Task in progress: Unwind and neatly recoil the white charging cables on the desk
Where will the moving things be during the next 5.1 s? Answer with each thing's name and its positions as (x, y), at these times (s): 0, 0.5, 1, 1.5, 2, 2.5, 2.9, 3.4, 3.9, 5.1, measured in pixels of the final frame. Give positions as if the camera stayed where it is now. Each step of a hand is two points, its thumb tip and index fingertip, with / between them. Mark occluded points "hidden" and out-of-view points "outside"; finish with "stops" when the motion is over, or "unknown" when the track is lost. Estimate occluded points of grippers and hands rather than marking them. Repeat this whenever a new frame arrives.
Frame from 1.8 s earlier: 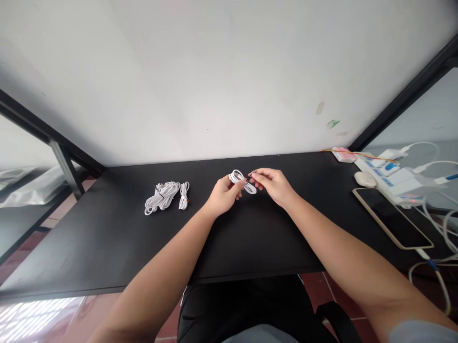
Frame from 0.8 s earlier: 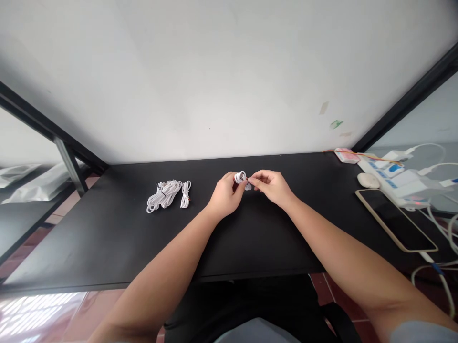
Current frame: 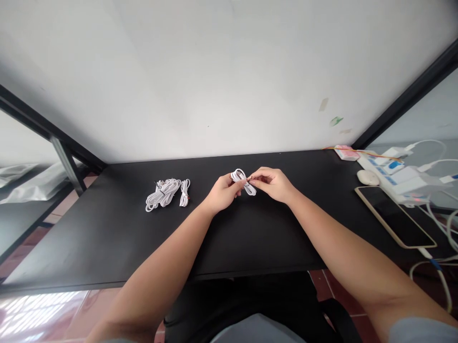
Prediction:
white USB charging cable: (243, 182) (243, 181) (240, 178) (241, 181) (239, 177) (240, 178) (237, 177) (233, 175) (243, 177) (245, 179)
left hand: (248, 180)/(243, 187) (248, 179)/(243, 186) (243, 179)/(245, 179) (245, 179)/(244, 184) (243, 175)/(244, 176) (244, 175)/(244, 175) (237, 170)/(239, 174) (237, 170)/(238, 174) (244, 177)/(246, 179) (231, 169)/(236, 169)
right hand: (251, 181)/(248, 181) (251, 178)/(249, 182) (249, 177)/(248, 178) (252, 180)/(249, 183) (253, 181)/(247, 183) (250, 187)/(250, 188) (250, 190)/(246, 192) (251, 182)/(246, 173) (245, 181)/(242, 183) (259, 167)/(259, 172)

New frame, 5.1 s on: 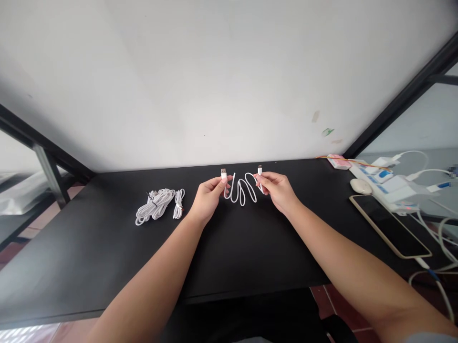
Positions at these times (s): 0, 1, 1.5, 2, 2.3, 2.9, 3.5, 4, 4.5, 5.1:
white USB charging cable: (242, 190) (242, 191) (237, 190) (237, 190) (237, 189) (234, 190) (234, 191) (235, 191) (238, 197) (239, 203)
left hand: (228, 179)/(232, 178) (230, 183)/(233, 184) (234, 185)/(231, 184) (235, 185)/(232, 185) (235, 185)/(231, 185) (235, 186)/(236, 184) (235, 186)/(235, 183) (229, 178)/(230, 181) (200, 166)/(206, 179) (216, 195)/(207, 196)
right hand: (256, 177)/(256, 182) (253, 180)/(254, 180) (255, 177)/(252, 179) (254, 178)/(251, 179) (254, 178)/(251, 180) (254, 182)/(247, 179) (254, 182)/(247, 179) (264, 173)/(258, 171) (266, 174)/(270, 184) (260, 195)/(265, 194)

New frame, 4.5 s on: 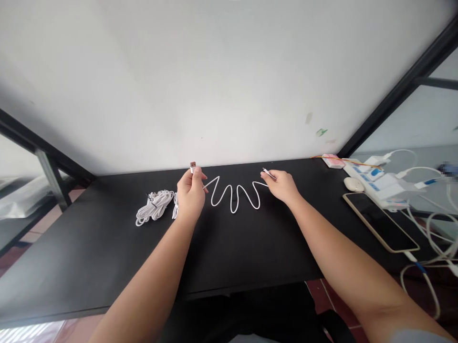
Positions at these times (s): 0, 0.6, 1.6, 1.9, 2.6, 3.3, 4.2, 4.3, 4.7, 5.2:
white USB charging cable: (235, 196) (237, 202) (237, 182) (237, 184) (245, 196) (246, 195) (240, 187) stops
left hand: (198, 168)/(204, 180) (214, 195)/(206, 196) (196, 167)/(203, 172) (197, 169)/(208, 165) (206, 173)/(217, 176) (222, 207)/(214, 210) (208, 178)/(214, 180) (204, 175)/(214, 181) (206, 170)/(211, 180) (217, 178)/(216, 182)
right hand: (262, 174)/(266, 183) (257, 195)/(262, 194) (277, 161)/(272, 166) (278, 163)/(265, 166) (277, 164)/(263, 167) (271, 167)/(264, 170) (272, 166)/(262, 168) (272, 166)/(262, 168) (270, 167)/(259, 169) (268, 168)/(258, 170)

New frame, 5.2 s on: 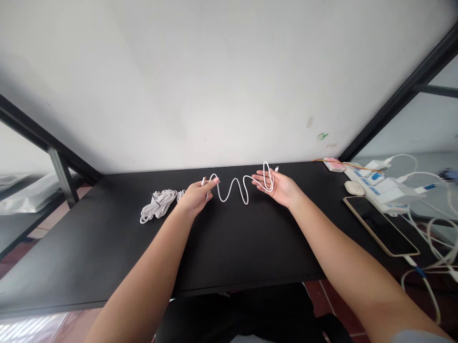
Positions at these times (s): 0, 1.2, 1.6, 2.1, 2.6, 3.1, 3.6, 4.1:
left hand: (219, 178)/(218, 183) (247, 198)/(235, 196) (250, 200)/(243, 200) (248, 203)/(242, 200) (245, 200)/(235, 205) (245, 194)/(233, 196) (246, 209)/(241, 204) (245, 204)/(246, 200)
right hand: (269, 170)/(259, 172) (252, 176)/(248, 181) (247, 181)/(243, 186) (238, 196)/(235, 189) (240, 194)/(239, 196) (244, 186)/(247, 198) (236, 206)/(241, 195) (236, 201)/(238, 192)

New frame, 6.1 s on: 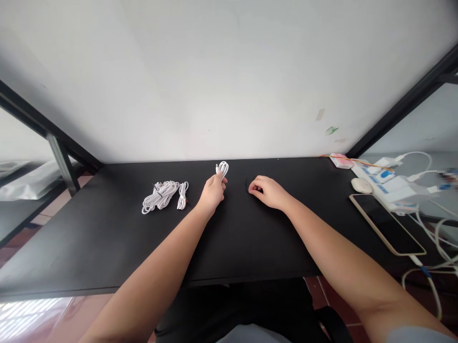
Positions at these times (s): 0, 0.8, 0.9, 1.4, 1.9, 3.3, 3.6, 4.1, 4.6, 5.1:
white USB charging cable: (222, 172) (226, 178) (227, 179) (228, 175) (231, 177) (242, 187) (241, 181) (243, 182) (243, 181) (249, 193)
black twist tie: (247, 187) (249, 184) (249, 184) (248, 184) (249, 176) (233, 187) (239, 187) (240, 188) (243, 185) hidden
left hand: (223, 171)/(224, 182) (234, 182)/(226, 189) (234, 181)/(227, 193) (239, 183)/(226, 191) (233, 182)/(229, 193) (245, 193)/(246, 198) (242, 188)/(242, 197) (242, 189)/(239, 199) (243, 184)/(238, 199) (248, 200)/(241, 202)
right hand: (251, 191)/(250, 194) (260, 183)/(248, 183) (260, 183)/(248, 181) (254, 185)/(253, 188) (255, 180)/(253, 180) (243, 185)/(243, 186) (247, 183)/(245, 185) (244, 186)/(256, 181) (248, 183)/(253, 183) (246, 196)/(243, 196)

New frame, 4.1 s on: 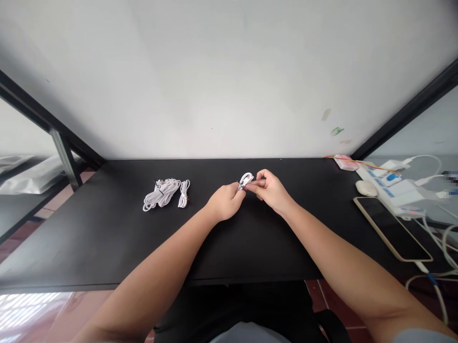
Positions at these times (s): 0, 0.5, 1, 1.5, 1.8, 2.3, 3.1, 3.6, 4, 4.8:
white USB charging cable: (245, 182) (245, 181) (251, 193) (244, 196) (247, 195) (247, 181) (243, 178) stops
left hand: (244, 189)/(241, 199) (245, 183)/(239, 198) (250, 200)/(243, 202) (249, 197)/(241, 205) (252, 199)/(242, 205) (247, 185)/(239, 199) (244, 176)/(244, 192) stops
right hand: (246, 186)/(259, 181) (250, 182)/(255, 182) (248, 195)/(245, 196) (250, 190)/(242, 193) (251, 191)/(243, 193) (244, 198)/(246, 175) (242, 197)/(241, 189) (245, 190)/(248, 194) (243, 191)/(243, 190) (245, 186)/(245, 189)

